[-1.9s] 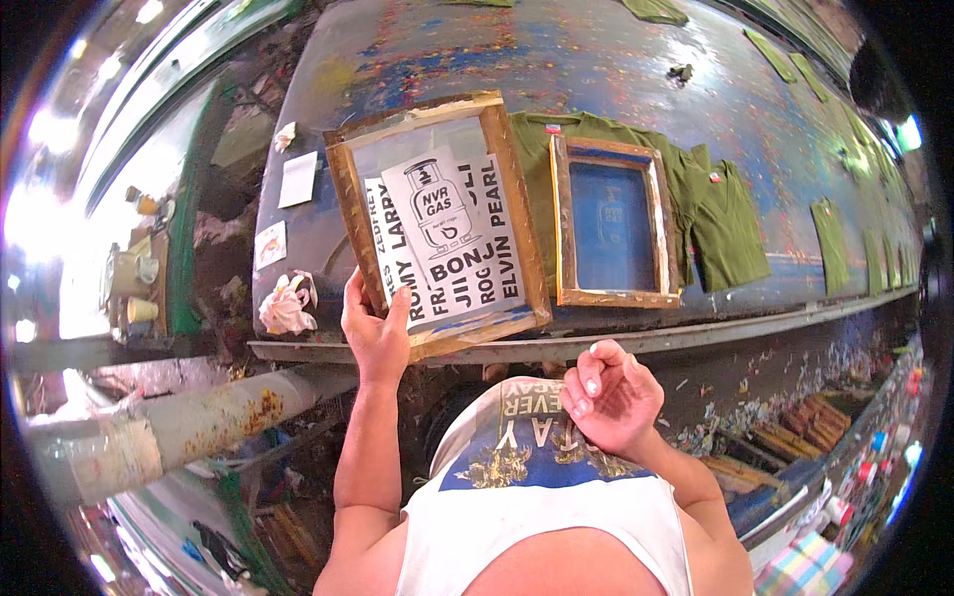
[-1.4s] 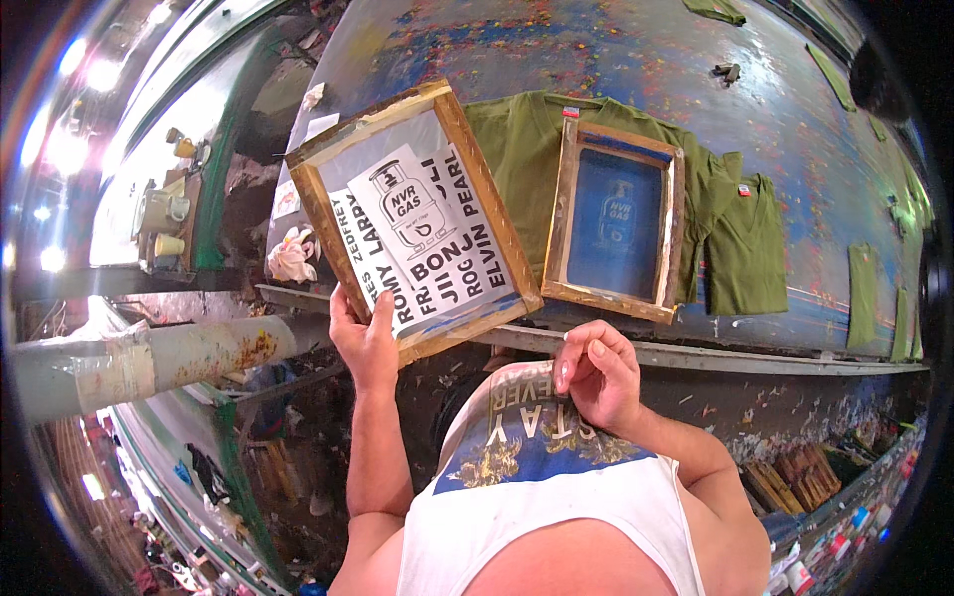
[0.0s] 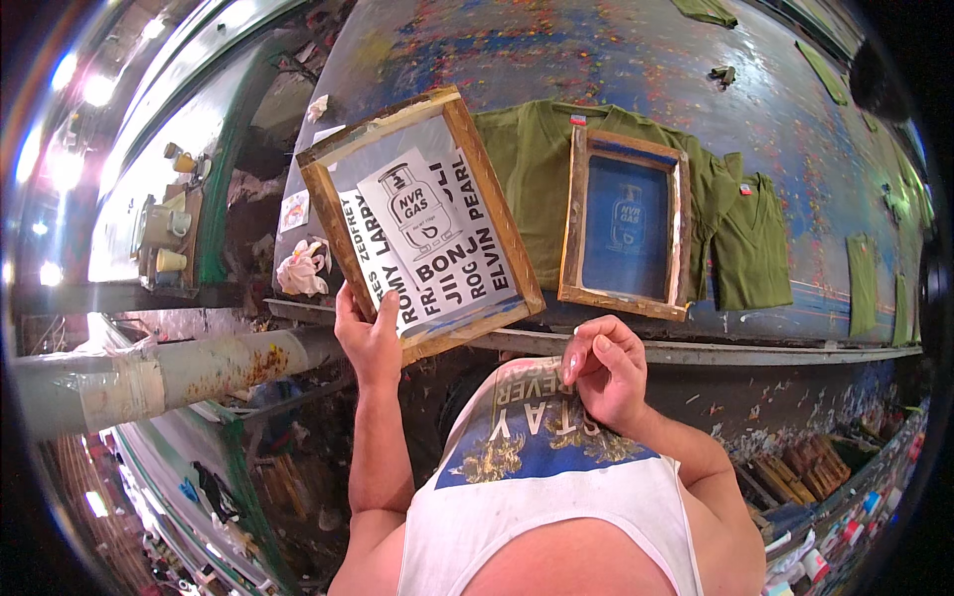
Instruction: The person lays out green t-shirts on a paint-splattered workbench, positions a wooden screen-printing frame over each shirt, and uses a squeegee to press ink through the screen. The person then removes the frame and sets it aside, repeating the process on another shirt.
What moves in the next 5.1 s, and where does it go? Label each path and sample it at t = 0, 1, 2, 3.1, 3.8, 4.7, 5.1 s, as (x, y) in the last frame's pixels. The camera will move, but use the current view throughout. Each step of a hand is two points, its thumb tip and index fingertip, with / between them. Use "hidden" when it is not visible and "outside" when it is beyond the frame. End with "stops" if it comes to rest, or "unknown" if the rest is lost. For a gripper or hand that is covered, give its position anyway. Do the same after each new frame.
wooden screen frame with blue mesh: (628, 223) (628, 223) (628, 223) (628, 223) (640, 233) (667, 248) (667, 248)
left hand: (391, 293)/(364, 273) (387, 291)/(362, 271) (385, 292)/(362, 270) (379, 297)/(359, 276) (381, 305)/(358, 282) (380, 310)/(359, 289) (378, 312)/(359, 290)
right hand: (601, 337)/(580, 332) (600, 346)/(578, 340) (600, 347)/(581, 341) (661, 316)/(670, 300) (683, 291)/(701, 255) (720, 298)/(732, 280) (743, 310)/(749, 301)

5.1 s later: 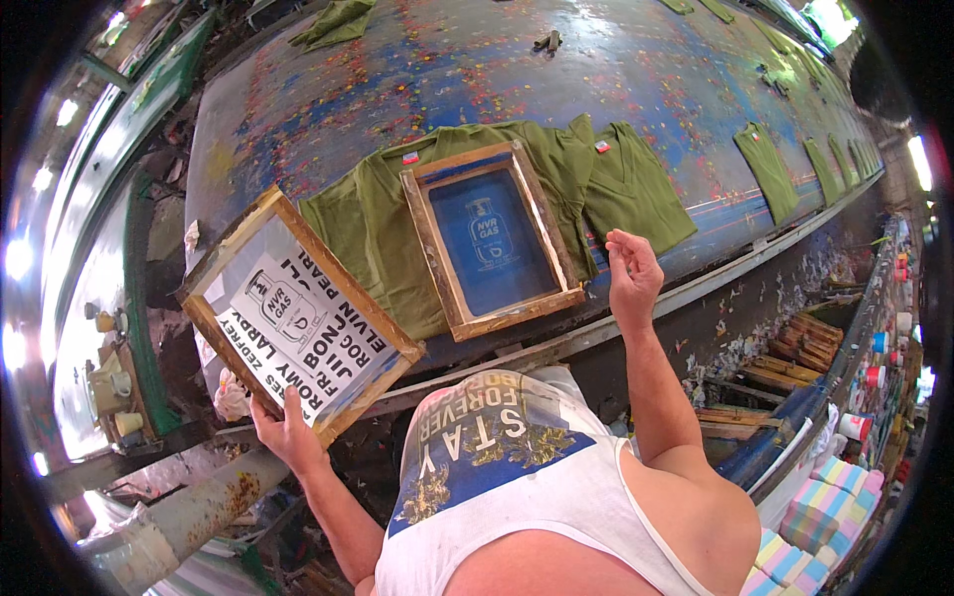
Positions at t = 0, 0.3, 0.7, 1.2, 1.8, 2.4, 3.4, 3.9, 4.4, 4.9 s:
wooden screen frame with name sheets: (295, 317) (296, 320) (296, 324) (300, 332) (304, 337) (246, 330) (212, 372) (198, 283) (204, 254) (194, 247)
white NVR GAS BONJ design paper: (286, 314) (288, 316) (288, 319) (303, 328) (311, 337) (282, 333) (240, 374) (219, 284) (220, 255) (210, 248)
left hand: (288, 389)/(268, 377) (290, 394)/(269, 382) (292, 399)/(270, 388) (309, 404)/(278, 397) (317, 410)/(284, 407) (280, 394)/(254, 413) (242, 418)/(233, 433) (204, 319)/(198, 329) (205, 282)/(200, 290) (200, 277)/(194, 284)
right hand: (613, 246)/(614, 235) (609, 245)/(610, 235) (624, 248)/(623, 222) (568, 238)/(560, 221) (532, 243)/(527, 232) (407, 238)/(402, 240) (317, 267)/(307, 264) (302, 244)/(295, 241) (275, 251)/(270, 246) (257, 251)/(252, 246)

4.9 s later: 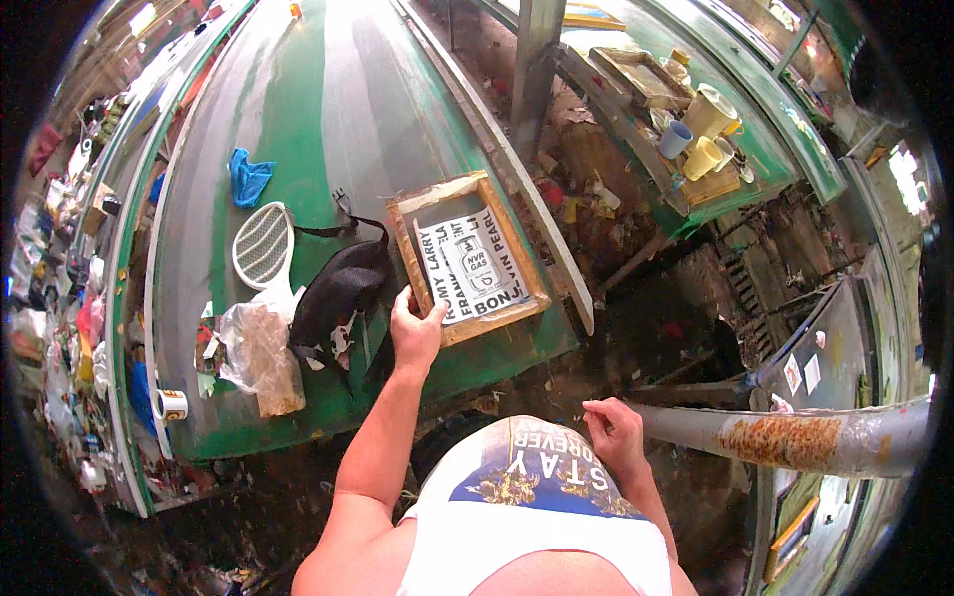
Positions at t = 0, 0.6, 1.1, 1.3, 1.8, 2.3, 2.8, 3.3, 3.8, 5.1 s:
white NVR GAS BONJ design paper: (481, 267) (483, 268) (478, 261) (478, 259) (483, 194) (677, 398) (720, 560) (732, 581) (756, 576) (779, 535)
left hand: (445, 302)/(420, 285) (472, 265)/(465, 231) (456, 265)/(452, 227) (454, 248)/(447, 234) (447, 175)/(447, 167) (641, 378)/(646, 374) (737, 541)/(744, 539) (752, 572)/(757, 568) (774, 565)/(778, 561) (789, 528)/(793, 521)
right hand: (587, 414)/(587, 405) (592, 428)/(592, 420) (606, 454)/(608, 447) (604, 454)/(607, 447) (592, 461)/(594, 453) (613, 452)/(619, 440) (698, 545)/(704, 538) outside (725, 593)/(728, 594) (741, 593)/(743, 593)

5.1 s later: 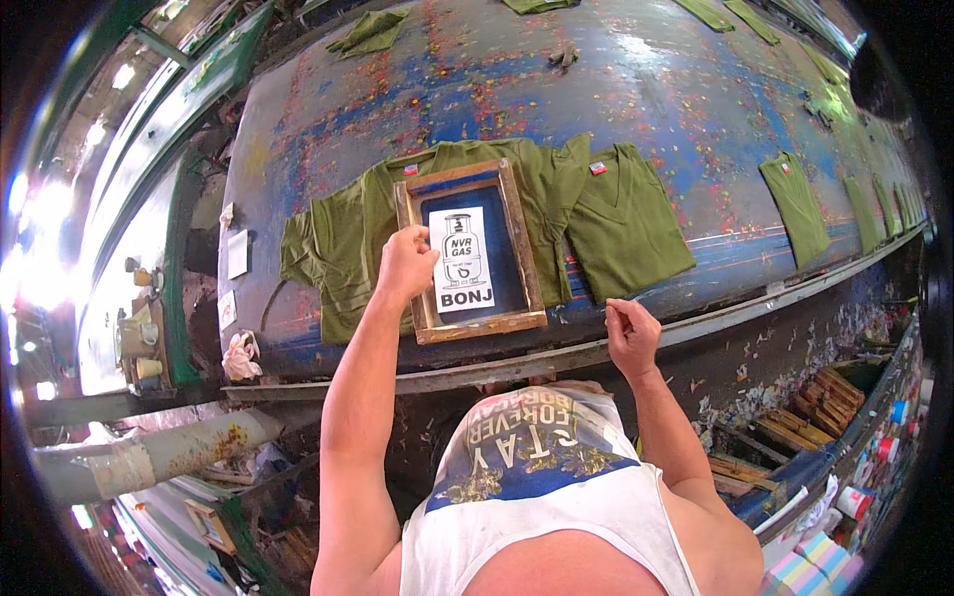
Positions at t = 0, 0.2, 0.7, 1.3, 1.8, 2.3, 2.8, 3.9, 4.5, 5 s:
white NVR GAS BONJ design paper: (462, 261) (464, 255) (430, 231) (478, 258) (478, 271) (474, 258) (479, 258) (413, 223) (451, 277) (494, 284)
left hand: (436, 254)/(435, 240) (438, 249)/(433, 234) (403, 229)/(401, 219) (449, 251)/(447, 238) (444, 260)/(442, 249) (439, 252)/(437, 240) (445, 249)/(444, 238) (384, 231)/(382, 217) (431, 288)/(436, 261) (465, 291)/(471, 269)
right hand: (609, 307)/(610, 304) (612, 307)/(614, 303) (613, 309)/(614, 304) (614, 312)/(617, 306) (616, 313)/(619, 307) (617, 315)/(620, 309) (617, 316)/(621, 310) (617, 318)/(621, 312) (627, 299)/(627, 289) (509, 258)/(505, 244)

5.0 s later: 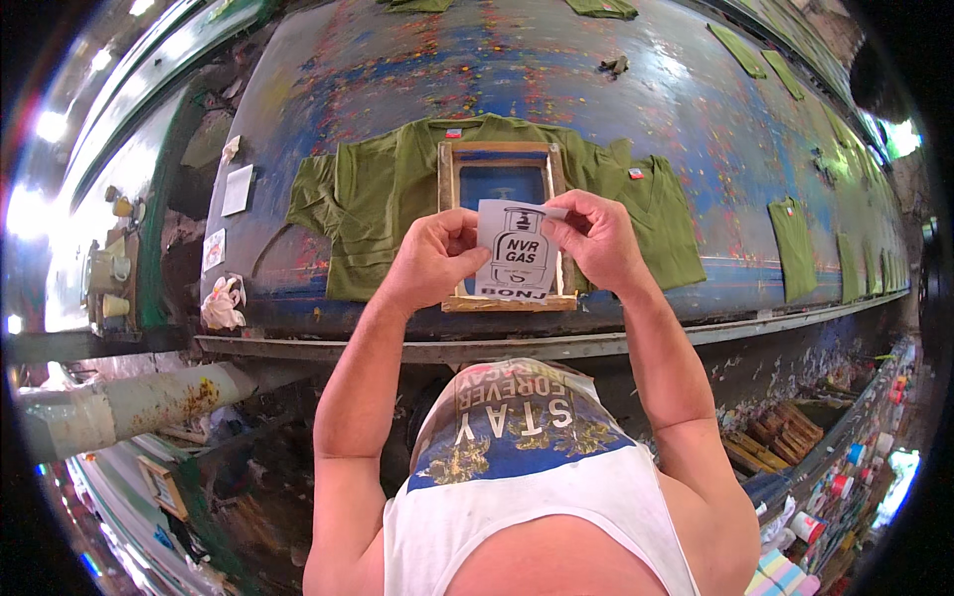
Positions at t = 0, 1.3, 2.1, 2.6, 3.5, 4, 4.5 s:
wooden screen frame with blue mesh: (505, 221) (507, 229) (559, 202) (507, 234) (502, 229) stops
white NVR GAS BONJ design paper: (517, 250) (400, 226) (480, 226) (504, 223) stops
left hand: (485, 254)/(494, 233) (397, 275)/(395, 268) (474, 268)/(467, 259) (456, 268)/(437, 243) (449, 262)/(436, 235) stops
right hand: (538, 226)/(536, 213) (559, 247)/(583, 214) (616, 238)/(625, 221) (557, 256)/(575, 238) (553, 251)/(572, 231) stops

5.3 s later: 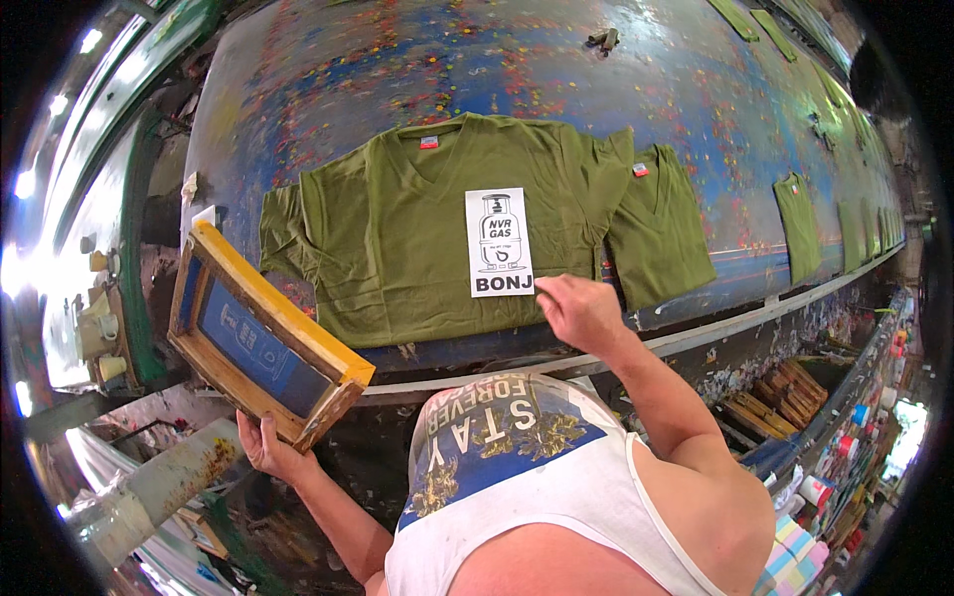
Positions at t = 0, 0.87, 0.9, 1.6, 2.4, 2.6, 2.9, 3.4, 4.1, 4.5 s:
wooden screen frame with blue mesh: (262, 337) (277, 350) (276, 349) (279, 355) (306, 341) (327, 325) (342, 308) (352, 307) (352, 308) (353, 320)
left hand: (266, 414)/(241, 406) (280, 426)/(254, 417) (280, 427)/(254, 417) (283, 433)/(257, 423) (298, 417)/(271, 404) (306, 397)/(278, 383) (312, 376)/(287, 359) (315, 367)/(292, 348) (297, 366)/(283, 355) (274, 403)/(272, 393)
right hand: (544, 297)/(544, 288) (533, 297)/(538, 295) (532, 298)/(537, 295) (531, 302)/(528, 280) (549, 301)/(548, 286) (547, 305)/(545, 292) (553, 315)/(550, 302) (555, 319)/(553, 307) (553, 311)/(546, 294) (564, 295)/(550, 278)

